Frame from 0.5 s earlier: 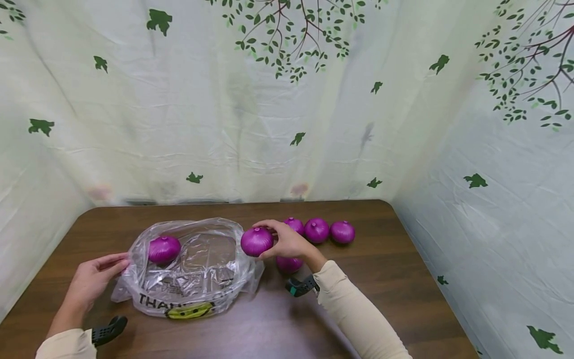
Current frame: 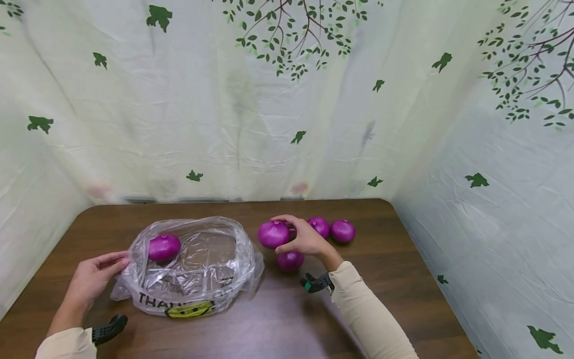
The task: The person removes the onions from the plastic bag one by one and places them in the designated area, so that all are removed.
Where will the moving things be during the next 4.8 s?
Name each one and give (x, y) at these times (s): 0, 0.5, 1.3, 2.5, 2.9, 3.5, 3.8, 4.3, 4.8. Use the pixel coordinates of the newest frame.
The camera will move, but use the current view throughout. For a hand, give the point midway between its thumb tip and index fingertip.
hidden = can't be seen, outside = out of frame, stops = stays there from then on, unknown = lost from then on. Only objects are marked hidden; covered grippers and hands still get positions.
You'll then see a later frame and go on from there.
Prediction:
purple onion: (274, 234) (291, 232) (306, 236) (320, 245) (322, 250) (320, 256) stops
right hand: (264, 235) (282, 233) (297, 236) (312, 245) (313, 251) stops

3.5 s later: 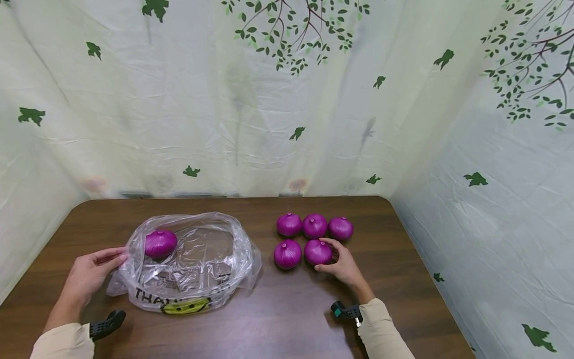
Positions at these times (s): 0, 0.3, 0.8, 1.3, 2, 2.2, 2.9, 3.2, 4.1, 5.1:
right hand: (309, 253) (309, 253) (308, 252) (309, 251) (309, 238) (303, 234) (277, 214) (266, 208) (219, 218) (190, 232)

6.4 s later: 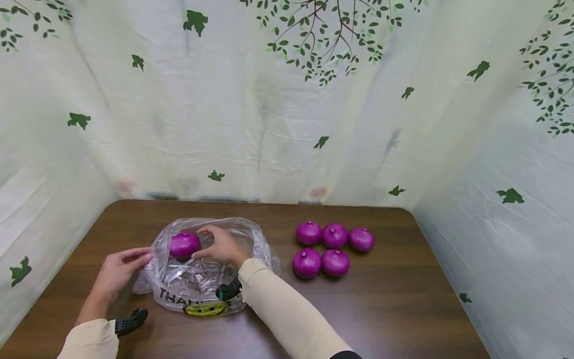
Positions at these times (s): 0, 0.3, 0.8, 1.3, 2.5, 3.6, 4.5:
purple onion: (185, 245) (185, 245) (185, 246) (184, 248) (190, 252) (211, 256) (236, 249)
right hand: (186, 244) (183, 245) (176, 245) (176, 247) (183, 251) (203, 255) (228, 248)

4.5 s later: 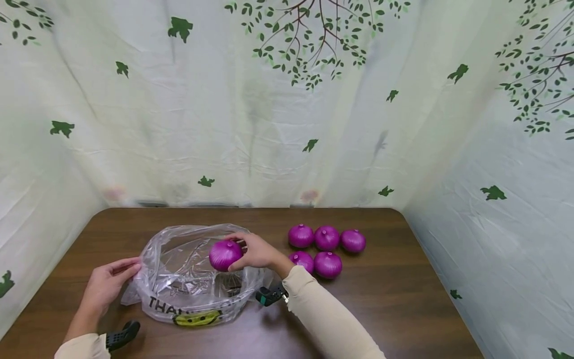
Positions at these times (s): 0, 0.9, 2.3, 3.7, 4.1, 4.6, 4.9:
purple onion: (226, 255) (252, 248) (296, 238) (334, 245) (348, 250) (356, 256) (357, 259)
right hand: (218, 254) (244, 246) (289, 238) (327, 245) (340, 250) (349, 255) (350, 257)

